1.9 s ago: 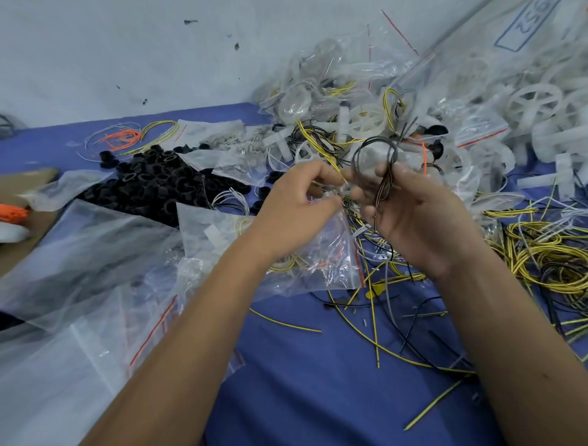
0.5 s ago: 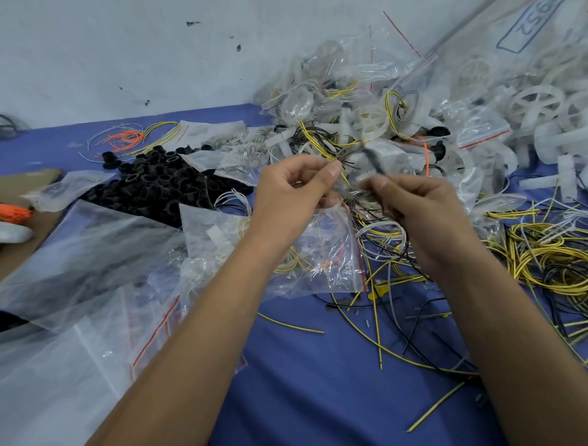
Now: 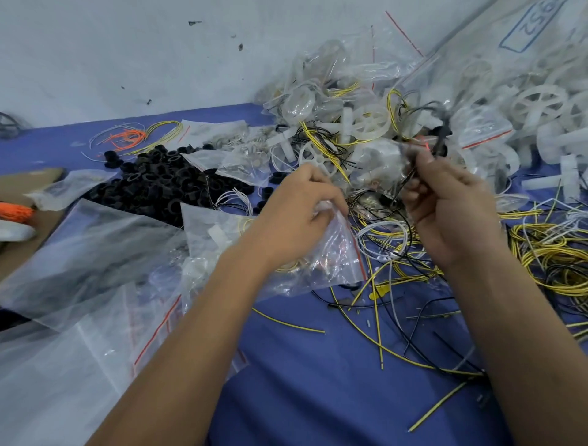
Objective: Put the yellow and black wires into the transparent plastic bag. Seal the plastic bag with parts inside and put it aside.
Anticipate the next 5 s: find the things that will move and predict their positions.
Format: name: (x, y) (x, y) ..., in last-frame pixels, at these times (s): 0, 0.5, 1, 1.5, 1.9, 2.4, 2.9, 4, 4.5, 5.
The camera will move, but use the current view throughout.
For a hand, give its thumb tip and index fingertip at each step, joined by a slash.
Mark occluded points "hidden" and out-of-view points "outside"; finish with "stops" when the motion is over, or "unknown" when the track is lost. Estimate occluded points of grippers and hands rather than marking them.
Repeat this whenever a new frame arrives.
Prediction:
coiled black wire: (424, 136) (366, 223) (338, 237) (308, 254) (276, 259) (272, 258) (272, 258) hidden hidden hidden
zip bag with white wheels and yellow wire: (280, 253) (279, 249) (286, 259) (287, 256) (281, 259) (280, 261) (282, 259) (284, 267) (285, 265) (288, 255)
black rubber ring: hidden hidden hidden hidden hidden hidden hidden (346, 190) (391, 190) hidden
left hand: (328, 210)/(348, 213) (302, 197)/(325, 190) (357, 207)/(359, 201) (320, 200)/(322, 186) (274, 219)/(270, 214) (274, 221)/(273, 219) (287, 184)/(290, 189) (338, 196)/(330, 184) (332, 225)/(354, 231) (336, 195)/(341, 186)
right hand: (415, 160)/(406, 157) (359, 211)/(364, 217) (345, 232)/(331, 228) (318, 263)/(306, 260) (311, 262)/(297, 262) (353, 217)/(335, 224) (375, 192)/(356, 185) (338, 204)/(331, 168) (372, 182)/(384, 181) (315, 244)/(318, 236)

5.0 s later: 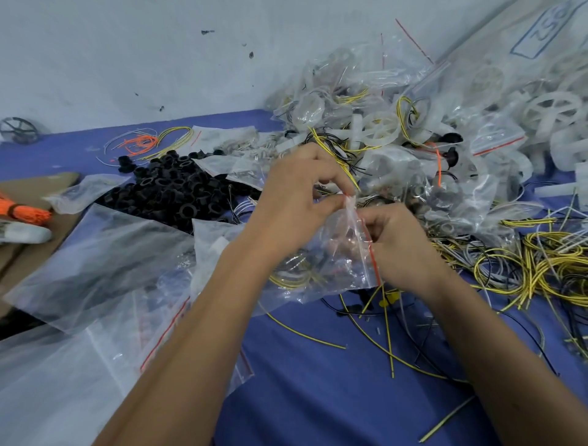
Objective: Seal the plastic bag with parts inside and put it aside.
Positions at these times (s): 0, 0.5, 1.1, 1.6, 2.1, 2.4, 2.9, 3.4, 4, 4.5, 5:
coiled black wire: hidden (293, 232) (335, 224) (339, 223) (350, 222) (346, 226) (344, 242) (349, 247) (343, 276) (351, 281) (342, 275)
zip bag with white wheels and yellow wire: (299, 260) (296, 221) (338, 224) (352, 218) (349, 229) (351, 234) (349, 247) (345, 252) (348, 285) (354, 281) (346, 281)
left hand: (346, 201)/(352, 193) (278, 119)/(276, 124) (319, 169)/(307, 186) (323, 253)/(334, 234) (321, 204)/(317, 241) (321, 275)/(338, 259) (333, 289)/(361, 244) (341, 295)/(363, 253) (302, 203)/(298, 205) (292, 203)/(276, 176) (286, 205)/(276, 191)
right hand: (326, 250)/(328, 241) (379, 184)/(337, 193) (365, 187)/(354, 187) (392, 173)/(361, 188) (364, 208)/(353, 215) (369, 198)/(353, 215) (368, 193)/(368, 171) (367, 197)/(369, 168) (381, 176)/(361, 191) (408, 164)/(394, 183) (394, 179)/(389, 195)

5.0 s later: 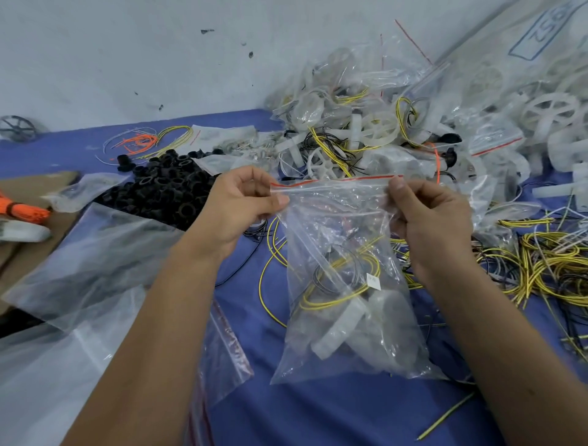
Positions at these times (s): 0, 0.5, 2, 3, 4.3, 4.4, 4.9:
coiled black wire: (340, 274) (332, 273) (326, 266) (320, 259) stops
zip bag with white wheels and yellow wire: (345, 280) (341, 275) (345, 246) (339, 268) stops
left hand: (285, 205)/(276, 190) (302, 198)/(303, 180) (316, 238)/(335, 225) (337, 181)/(335, 177) (345, 192)/(339, 191) (350, 192)/(342, 191) (347, 198)/(343, 197)
right hand: (392, 180)/(387, 195) (375, 182)/(371, 187) (410, 172)/(406, 178) (358, 191)/(355, 184) (364, 189)/(366, 189) (360, 191)/(358, 185) (357, 196)/(358, 189)

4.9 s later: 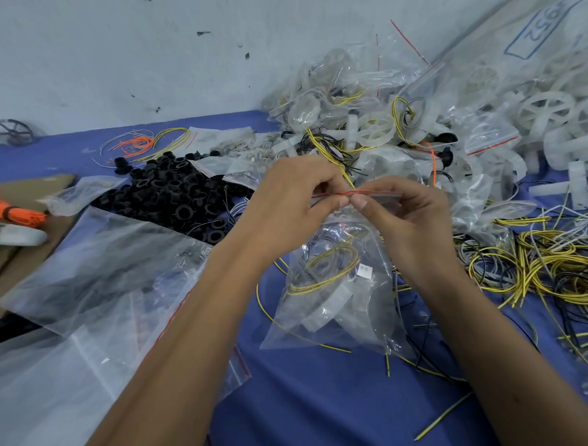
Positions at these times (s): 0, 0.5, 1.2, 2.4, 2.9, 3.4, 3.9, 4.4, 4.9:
zip bag with white wheels and yellow wire: (335, 271) (336, 273) (334, 278) (334, 278) (333, 277) (332, 278) (332, 277) (336, 274) (348, 250)
left hand: (344, 199)/(339, 198) (341, 204)/(333, 203) (339, 210)/(333, 212) (331, 208)/(323, 206) (323, 206)/(320, 204) (321, 209)/(318, 209) (322, 205)/(318, 203) (317, 194)/(312, 197) (335, 239)/(340, 234)
right hand: (353, 197)/(354, 190) (351, 206)/(354, 204) (348, 208)/(349, 208) (349, 210)/(351, 212) (343, 209)/(344, 209) (340, 207)/(342, 208) (346, 206)/(349, 204) (358, 203)/(364, 204) (391, 172)/(403, 161)

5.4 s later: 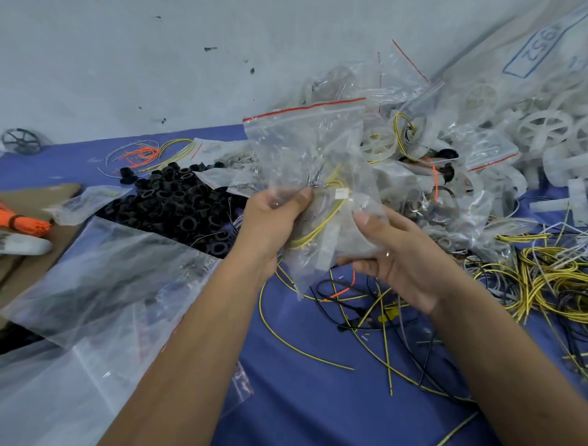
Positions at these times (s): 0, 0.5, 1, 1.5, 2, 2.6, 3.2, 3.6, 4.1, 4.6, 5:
zip bag with white wheels and yellow wire: (317, 189) (360, 47) (371, 82) stops
clear zip bag with red strip: hidden hidden (191, 332) (186, 354) (298, 252) (291, 253) (268, 261) (281, 266) (276, 267) (289, 262) (286, 265)
left hand: (307, 193)/(309, 198) (272, 173)/(284, 189) (263, 197)/(266, 196) (204, 170)/(209, 171) (284, 181)/(279, 189) (275, 175)/(270, 180) (319, 229)/(320, 247) (329, 238)/(330, 250) (274, 225)/(260, 231) (327, 228)/(312, 235) (317, 227)/(309, 239)
right hand: (358, 217)/(341, 213) (379, 40)/(368, 55) (303, 187)/(300, 191) (204, 336)/(225, 333) (338, 212)/(336, 227) (378, 197)/(383, 202) (328, 255)/(334, 248) (317, 247)/(331, 258) (351, 236)/(359, 238) (383, 205)/(381, 222) (385, 248)/(380, 234)

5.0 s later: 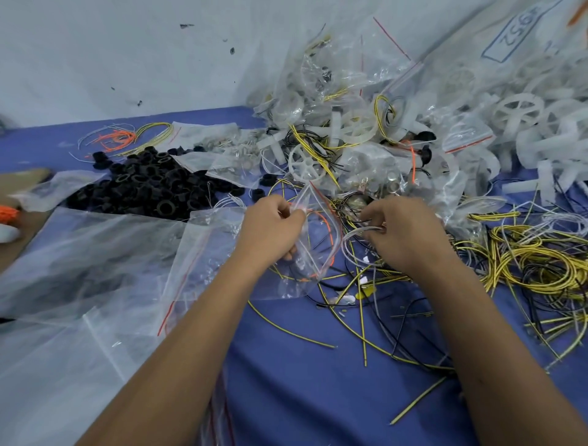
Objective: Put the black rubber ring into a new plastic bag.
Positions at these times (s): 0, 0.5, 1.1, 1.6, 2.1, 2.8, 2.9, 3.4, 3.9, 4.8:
clear zip bag with red strip: (266, 248) (263, 235) (276, 243) (255, 227) (266, 246) (268, 249) (268, 250) (270, 239) (268, 240) (291, 252)
coiled white wire: (367, 246) (377, 179) (332, 231) hidden hidden (251, 263) (251, 264) (272, 258) (268, 259) hidden
small clear packet of parts: (430, 212) (430, 212) (430, 212) (430, 212) (424, 208) (416, 204) (415, 203) (418, 170) (346, 214) (331, 248)
left hand: (297, 210)/(289, 221) (275, 186)/(271, 187) (312, 194)/(306, 200) (323, 184)/(319, 189) (313, 199)/(305, 218) (347, 214)/(316, 221) (331, 219)/(318, 221) (290, 199)/(291, 208) (311, 191)/(306, 204) (336, 198)/(332, 211)
right hand: (364, 229)/(359, 216) (394, 169)/(403, 170) (341, 212)/(345, 215) (318, 242)/(308, 242) (375, 195)/(371, 191) (397, 205)/(425, 211) (391, 212)/(424, 215) (432, 148)/(440, 160) (333, 222)/(337, 218) (332, 217)/(331, 227)

